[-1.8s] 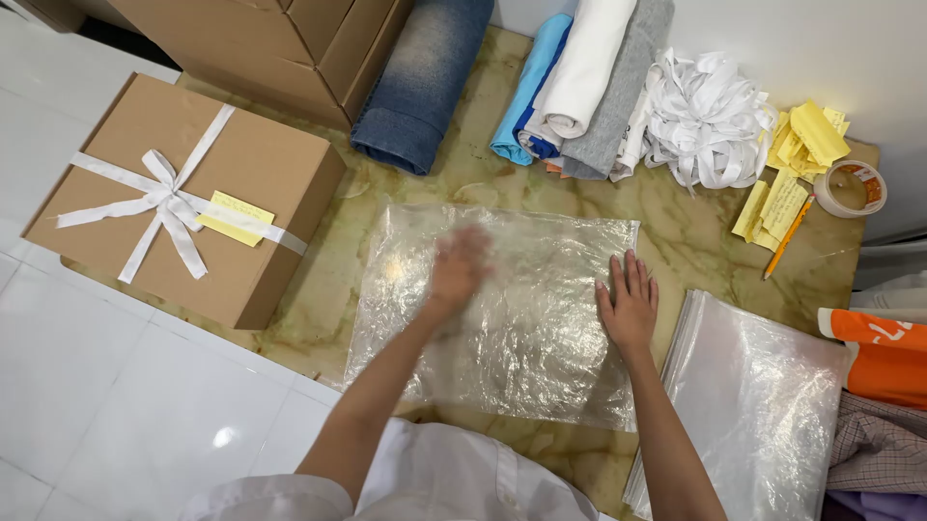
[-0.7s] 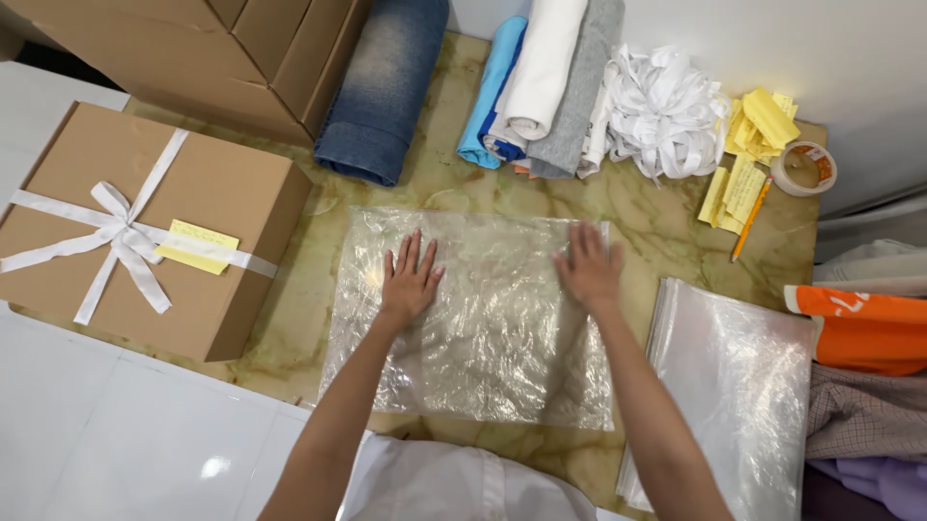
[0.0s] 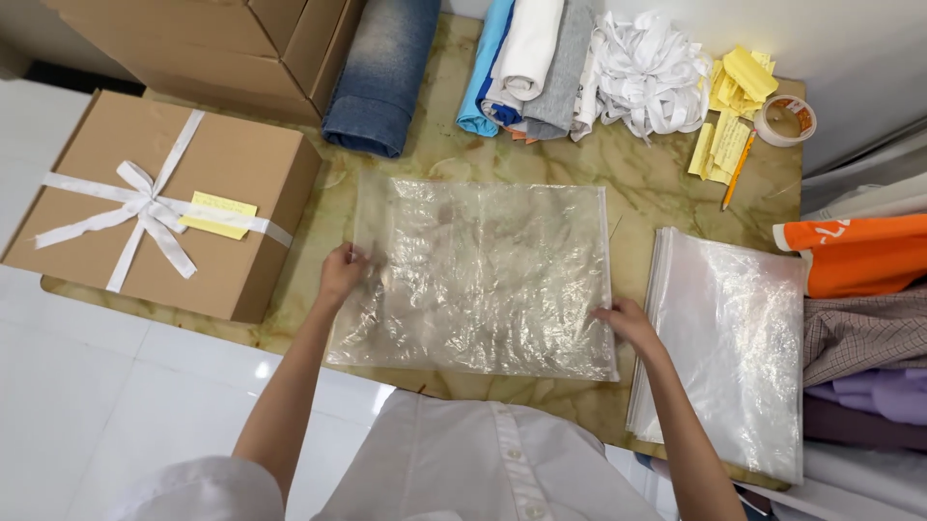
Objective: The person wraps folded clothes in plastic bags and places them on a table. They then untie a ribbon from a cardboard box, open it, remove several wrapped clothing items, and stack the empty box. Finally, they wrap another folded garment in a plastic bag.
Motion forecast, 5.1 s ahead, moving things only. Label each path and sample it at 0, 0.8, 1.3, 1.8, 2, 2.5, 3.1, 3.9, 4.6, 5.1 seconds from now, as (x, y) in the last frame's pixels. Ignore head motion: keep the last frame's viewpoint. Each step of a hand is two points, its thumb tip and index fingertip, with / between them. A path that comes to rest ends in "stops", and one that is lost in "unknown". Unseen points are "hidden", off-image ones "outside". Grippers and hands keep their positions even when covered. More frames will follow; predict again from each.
clear plastic bag: (478, 278) (450, 241) (443, 238) (451, 242) (452, 241) (452, 242) (449, 243) (450, 245) (445, 244) (441, 247)
left hand: (370, 255)/(366, 252) (520, 295)/(523, 253) (509, 284)/(515, 276) (510, 284)/(507, 293) (506, 288)/(506, 297) (490, 271)/(490, 283) (490, 281)/(488, 291) (496, 286)/(496, 297) (492, 270)/(492, 286) (493, 272)/(497, 288)
right hand: (585, 313)/(593, 313) (551, 240)/(554, 247) (517, 261)/(519, 273) (506, 267)/(510, 290) (506, 280)/(518, 293) (508, 279)/(510, 264) (497, 281)/(500, 283) (509, 282)/(516, 292) (499, 279)/(505, 276) (504, 280)/(509, 281)

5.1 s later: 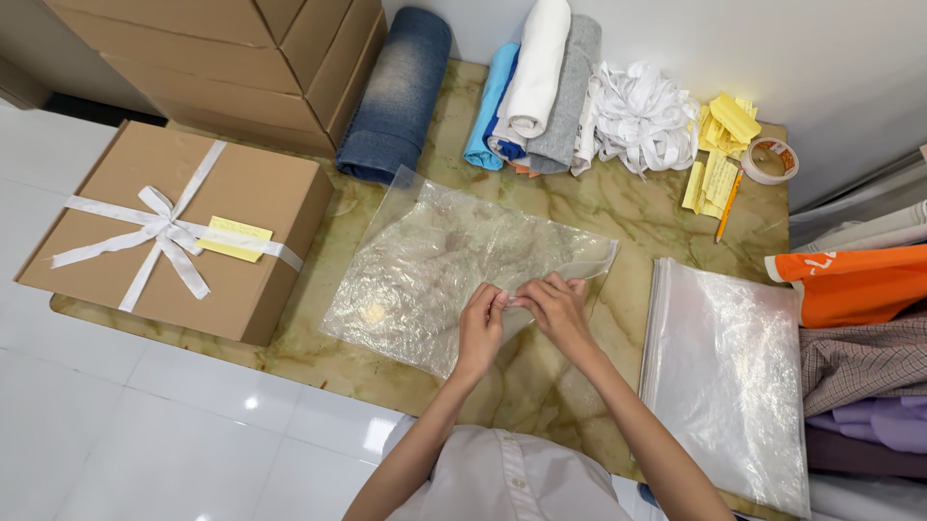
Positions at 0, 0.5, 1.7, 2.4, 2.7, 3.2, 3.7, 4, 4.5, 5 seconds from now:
clear plastic bag: (452, 268) (446, 277) (413, 282) (412, 279) (491, 297) stops
left hand: (502, 292)/(506, 308) (405, 288)/(417, 301) (395, 231)/(394, 231) (391, 242)/(385, 236) (452, 274)/(449, 270) (450, 272)/(442, 272) (448, 273)/(445, 249) (461, 267)/(448, 249) stops
right hand: (513, 300)/(517, 301) (608, 281)/(610, 281) (475, 301)/(480, 304) (444, 304)/(459, 300) (545, 292)/(551, 294) (533, 309)/(556, 277) (505, 288)/(517, 255) (507, 269)/(517, 243) (518, 237)/(536, 210) (538, 301)/(554, 276)

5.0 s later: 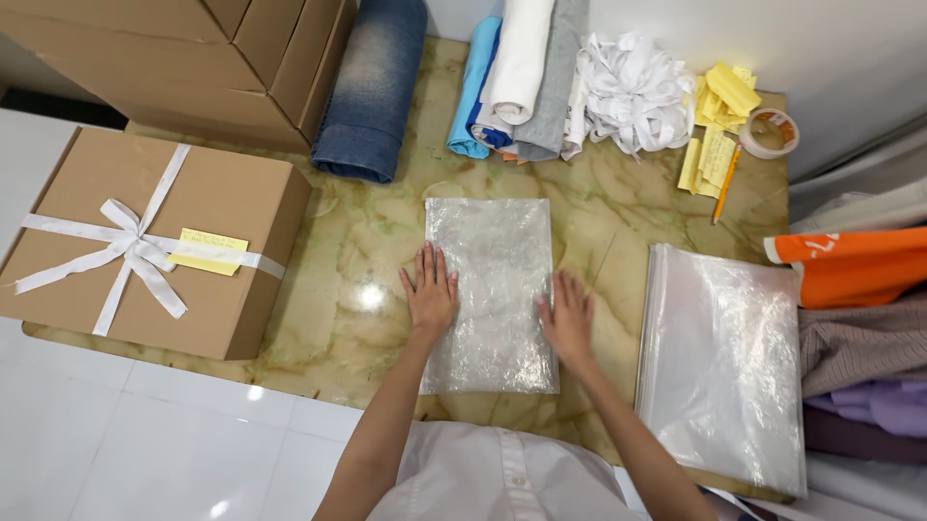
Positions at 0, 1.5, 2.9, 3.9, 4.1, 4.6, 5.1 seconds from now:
clear plastic bag: (490, 295) (693, 372) (704, 358) (707, 351) (705, 358) (708, 342) (708, 342)
left hand: (455, 273)/(440, 250) (651, 351)/(644, 350) (685, 364)/(686, 332) (681, 468)/(703, 426) (689, 453)/(699, 430) (645, 427)/(662, 395) (552, 298)/(559, 291)
right hand: (538, 299)/(554, 271) (780, 407)/(791, 403) (728, 395)/(752, 382) (727, 419)/(759, 408) (728, 422)/(758, 411) (701, 412)/(738, 412) (644, 293)/(624, 268)

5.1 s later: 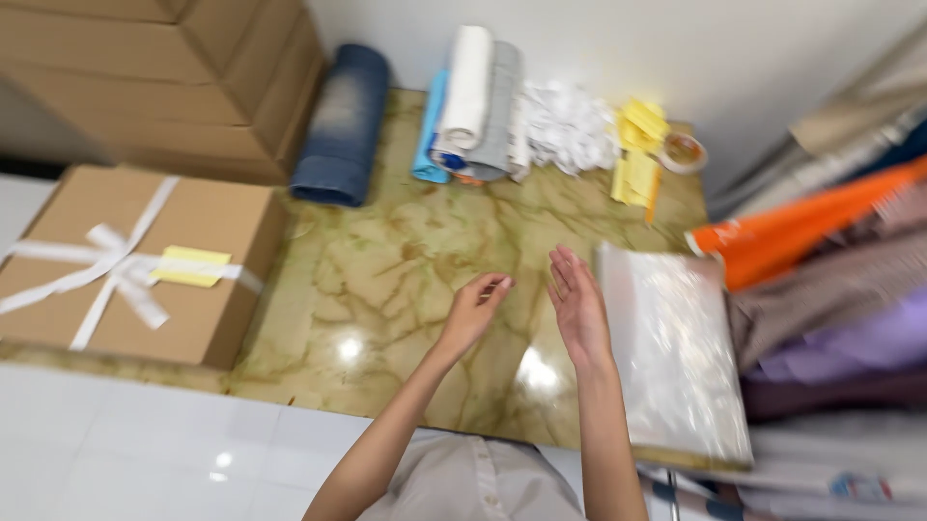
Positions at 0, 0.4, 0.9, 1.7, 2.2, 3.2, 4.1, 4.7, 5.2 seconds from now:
flat cardboard box: (133, 265) (133, 265) (133, 265) (140, 267) (131, 264) (406, 305) (425, 298) (420, 311) (420, 310)
white ribbon: (119, 262) (119, 262) (119, 262) (134, 263) (132, 264) (412, 308) (427, 299) stops
yellow paper note: (191, 266) (191, 266) (191, 266) (191, 266) (191, 266) (191, 266) (508, 232) (635, 162) (562, 175)
left hand: (507, 282)/(513, 277) (343, 274)/(352, 272) (173, 257)/(168, 243) (130, 252)/(116, 253) (130, 239)/(129, 261) (409, 295)/(400, 306) (423, 271)/(402, 258) (475, 208)/(468, 205) (481, 211)/(473, 206)
right hand: (576, 260)/(562, 247) (531, 229)/(517, 218) (392, 223)/(365, 225) (241, 275)/(249, 266) (238, 270)/(251, 268) (505, 308)/(509, 305) (535, 236)/(543, 234) (648, 204)/(658, 208) (583, 199)/(589, 199)

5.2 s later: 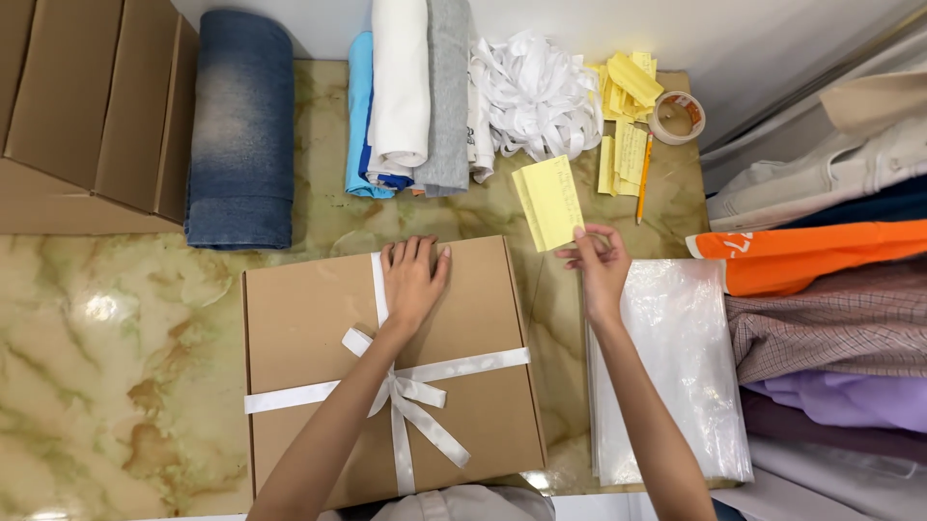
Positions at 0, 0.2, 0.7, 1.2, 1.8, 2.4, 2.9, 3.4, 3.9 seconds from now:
yellow paper note: (549, 203) (527, 237) (514, 268) (499, 284) (661, 165) (646, 72) (612, 87) stops
left hand: (447, 253)/(436, 242) (481, 260)/(467, 237) (509, 275)/(500, 264) (496, 265)/(491, 226) (480, 223)/(474, 206) (481, 228)/(472, 213) (469, 235)/(463, 220) (357, 328)/(354, 312) (334, 360)/(331, 341)
right hand: (578, 231)/(584, 226) (562, 268)/(568, 260) (554, 297)/(558, 293) (541, 309)/(528, 308) (650, 197)/(656, 195) (663, 96)/(670, 95) (655, 115)/(664, 102) (542, 302)/(528, 285) (410, 369)/(405, 354)

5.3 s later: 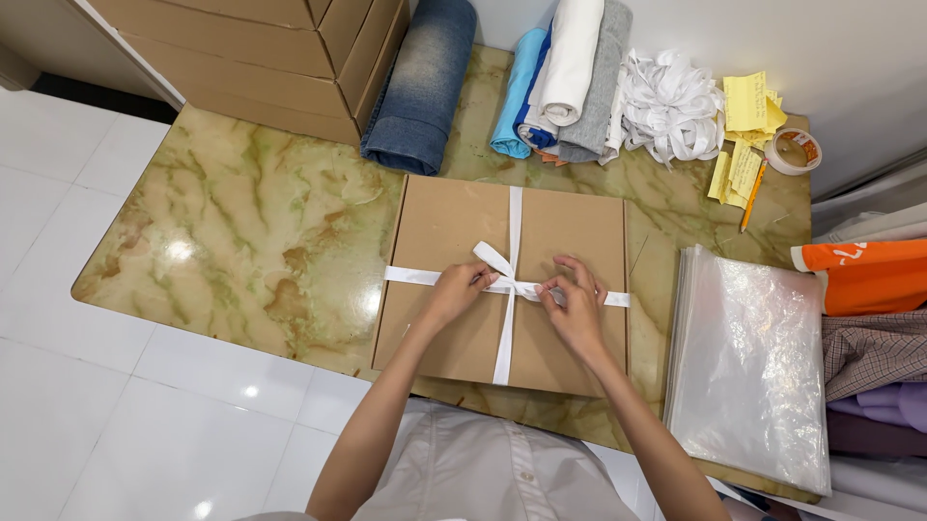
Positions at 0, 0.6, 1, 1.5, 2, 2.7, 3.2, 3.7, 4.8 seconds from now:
flat cardboard box: (507, 285) (507, 285) (507, 285) (507, 285) (507, 285) (505, 287) (502, 281) (489, 272) (487, 274)
white ribbon: (511, 285) (512, 283) (508, 286) (505, 283) (504, 285) (505, 286) (500, 276) (490, 262) (487, 270)
left hand: (492, 278)/(489, 287) (436, 234)/(423, 218) (519, 298)/(505, 292) (505, 289)/(499, 289) (436, 245)/(434, 246) (431, 254)/(421, 267) (414, 238)/(408, 252) (402, 225)/(387, 243) (412, 242)/(405, 256)
right hand: (537, 290)/(543, 294) (628, 274)/(645, 269) (509, 266)/(516, 255) (666, 247)/(659, 237) (607, 292)/(610, 274) (621, 285)/(633, 271) (590, 292)/(602, 293) (603, 265)/(605, 284) (586, 270)/(586, 301)

